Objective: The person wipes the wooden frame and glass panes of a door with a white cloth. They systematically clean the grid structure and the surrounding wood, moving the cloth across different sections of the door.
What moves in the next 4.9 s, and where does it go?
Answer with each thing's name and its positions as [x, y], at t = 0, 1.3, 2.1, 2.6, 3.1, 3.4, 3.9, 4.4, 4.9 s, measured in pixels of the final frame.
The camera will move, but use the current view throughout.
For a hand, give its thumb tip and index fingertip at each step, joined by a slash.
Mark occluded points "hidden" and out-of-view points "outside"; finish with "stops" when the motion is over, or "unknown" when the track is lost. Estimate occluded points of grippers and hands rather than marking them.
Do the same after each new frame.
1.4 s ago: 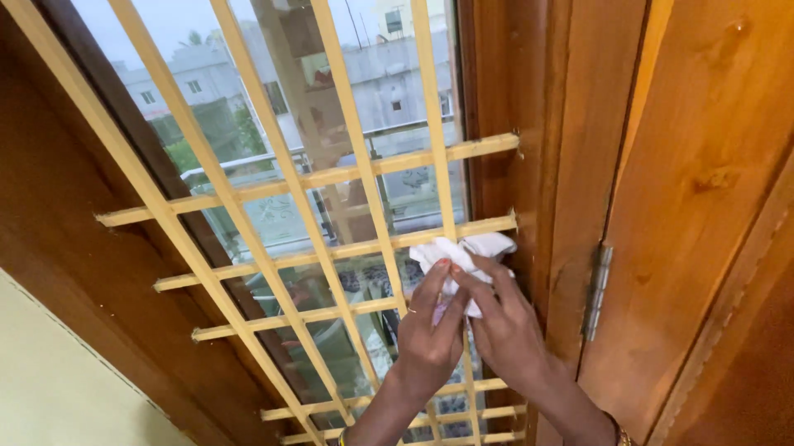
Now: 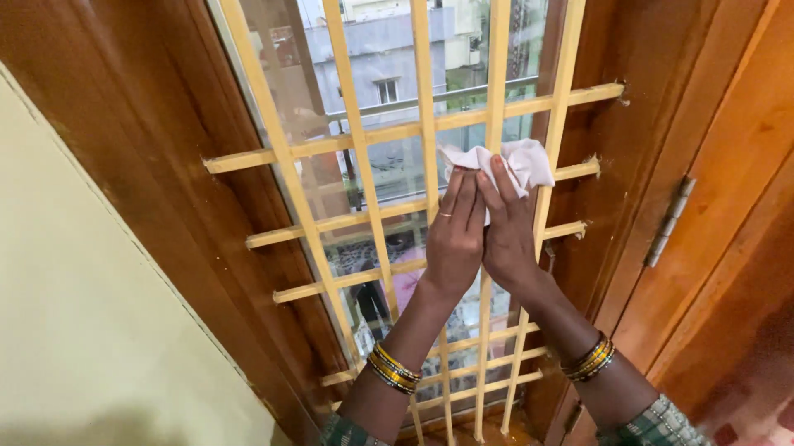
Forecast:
white cloth: [502, 166] [547, 229] [557, 235] [559, 243] [544, 314] [544, 252] [501, 230] [487, 320] [485, 221]
left hand: [475, 203]/[481, 173] [522, 250]/[527, 229] [543, 257]/[555, 234] [546, 268]/[558, 241] [534, 344]/[537, 318] [521, 274]/[535, 253] [498, 263]/[508, 237] [490, 342]/[494, 324] [471, 259]/[489, 236]
right hand: [486, 210]/[481, 174] [550, 268]/[543, 237] [556, 275]/[554, 236] [546, 278]/[550, 252] [542, 348]/[536, 325] [532, 279]/[537, 256] [488, 264]/[497, 248] [495, 347]/[490, 335] [496, 262]/[492, 239]

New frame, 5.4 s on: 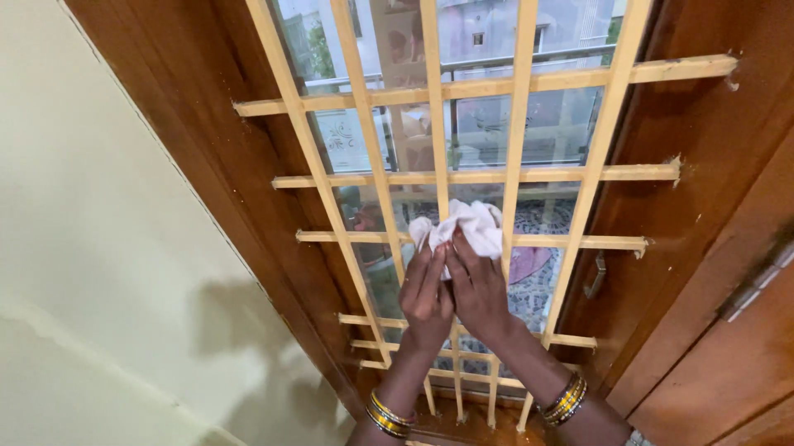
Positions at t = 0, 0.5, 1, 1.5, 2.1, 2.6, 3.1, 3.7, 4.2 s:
white cloth: [459, 228] [461, 325] [457, 339] [382, 121] [411, 306] [415, 321] [291, 110] [370, 308] [369, 305]
left hand: [438, 268]/[442, 243] [445, 355]/[448, 334] [443, 362]/[443, 345] [364, 184]/[360, 136] [401, 337]/[405, 316] [396, 350]/[397, 331] [290, 185]/[269, 132] [362, 337]/[358, 317] [349, 336]/[346, 313]
right hand: [452, 272]/[448, 245] [466, 359]/[456, 338] [461, 365]/[457, 331] [378, 184]/[366, 134] [414, 346]/[410, 318] [409, 356]/[407, 334] [311, 186]/[286, 131] [375, 335]/[367, 317] [362, 341]/[352, 322]

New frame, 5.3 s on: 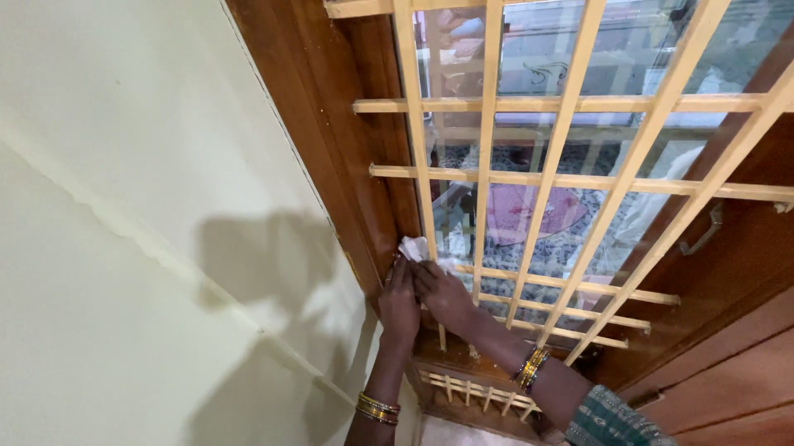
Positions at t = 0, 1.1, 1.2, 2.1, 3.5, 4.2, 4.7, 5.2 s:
white cloth: [419, 251] [507, 268] [508, 260] [554, 272] [669, 313] [677, 298] [680, 218] [604, 339]
left hand: [408, 284]/[408, 262] [480, 302]/[488, 274] [488, 296]/[492, 261] [537, 307]/[551, 273] [638, 339]/[670, 305] [675, 327]/[682, 290] [668, 252]/[685, 222] [596, 349]/[604, 323]
right hand: [425, 294]/[414, 276] [521, 311]/[502, 285] [518, 307]/[506, 276] [552, 313]/[548, 289] [669, 352]/[664, 318] [688, 345]/[702, 305] [666, 269]/[683, 234] [616, 364]/[612, 336]

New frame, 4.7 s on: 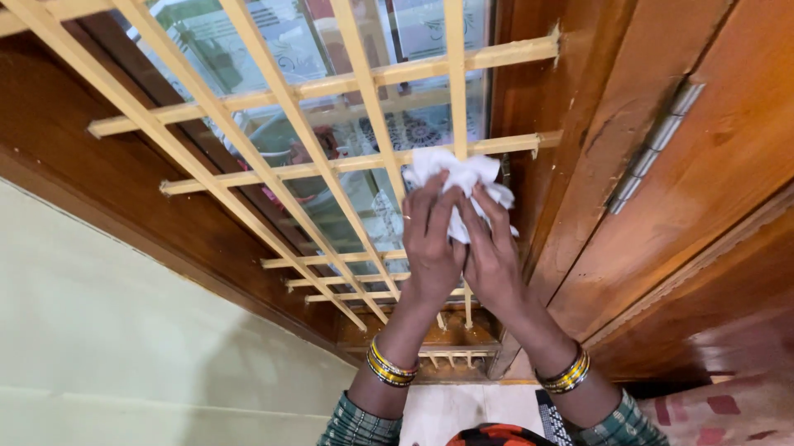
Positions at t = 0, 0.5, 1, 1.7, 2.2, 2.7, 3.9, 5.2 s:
white cloth: [457, 182] [463, 295] [467, 277] [477, 280] [477, 268] [442, 273] [401, 278] [366, 282]
left hand: [454, 216]/[450, 188] [457, 306]/[459, 281] [457, 285]/[456, 263] [468, 304]/[474, 283] [480, 303]/[486, 278] [436, 298]/[440, 278] [394, 303]/[396, 286] [359, 313]/[359, 295]
right hand: [463, 231]/[460, 197] [479, 315]/[470, 291] [477, 289]/[468, 275] [488, 305]/[482, 282] [492, 304]/[489, 269] [457, 301]/[445, 273] [411, 305]/[400, 279] [374, 307]/[360, 286]

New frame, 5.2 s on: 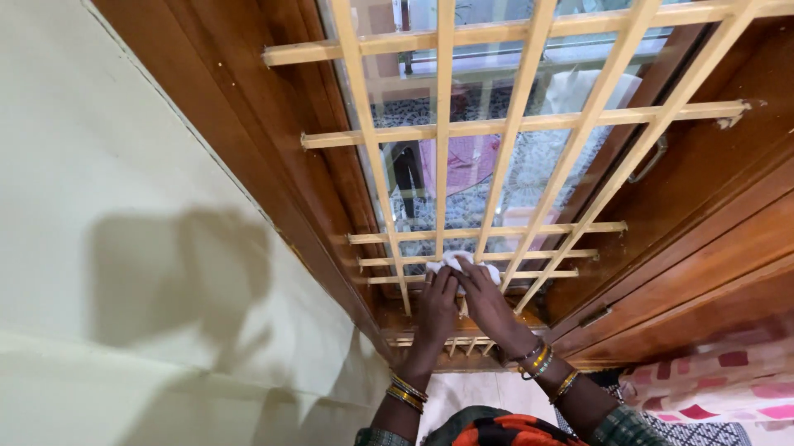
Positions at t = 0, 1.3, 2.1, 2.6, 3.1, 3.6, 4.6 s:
white cloth: [460, 264] [395, 281] [405, 247] [402, 267] [411, 271] [403, 274] [389, 279]
left hand: [452, 296]/[456, 277] [387, 309]/[387, 296] [394, 273]/[383, 244] [395, 285]/[386, 257] [395, 287]/[388, 265] [397, 288]/[394, 275] [380, 308]/[383, 274]
right hand: [468, 290]/[456, 268] [394, 310]/[382, 296] [405, 282]/[396, 249] [409, 301]/[407, 263] [413, 310]/[400, 271] [410, 307]/[401, 275] [389, 317]/[379, 289]

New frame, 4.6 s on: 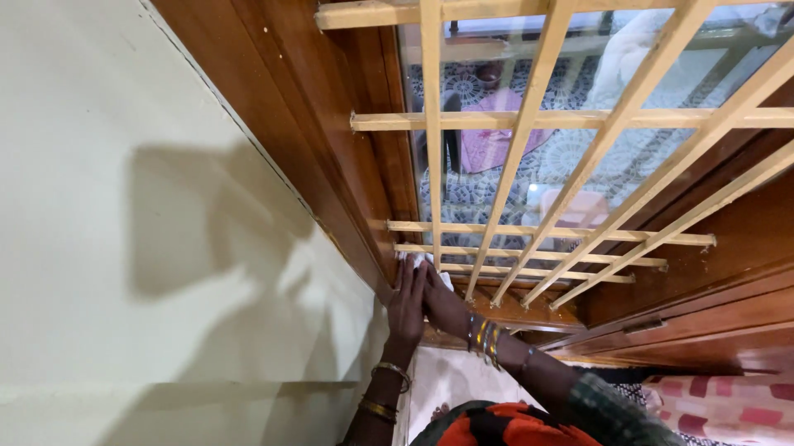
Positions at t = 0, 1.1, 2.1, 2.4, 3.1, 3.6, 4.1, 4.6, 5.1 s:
white cloth: [424, 264] [489, 252] [486, 273] [544, 273] [538, 256] [524, 276] [527, 274] [615, 240] [567, 279]
left hand: [413, 295]/[419, 259] [483, 274]/[485, 262] [472, 290]/[470, 267] [531, 302]/[533, 270] [526, 280]/[532, 264] [522, 294]/[513, 274] [517, 287]/[512, 268] [620, 268]/[632, 243] [566, 295]/[574, 280]
right hand: [421, 303]/[413, 273] [484, 296]/[488, 266] [487, 305]/[483, 281] [547, 311]/[551, 288] [537, 288]/[536, 274] [528, 291]/[533, 277] [526, 293]/[533, 275] [617, 273]/[636, 243] [575, 302]/[582, 275]

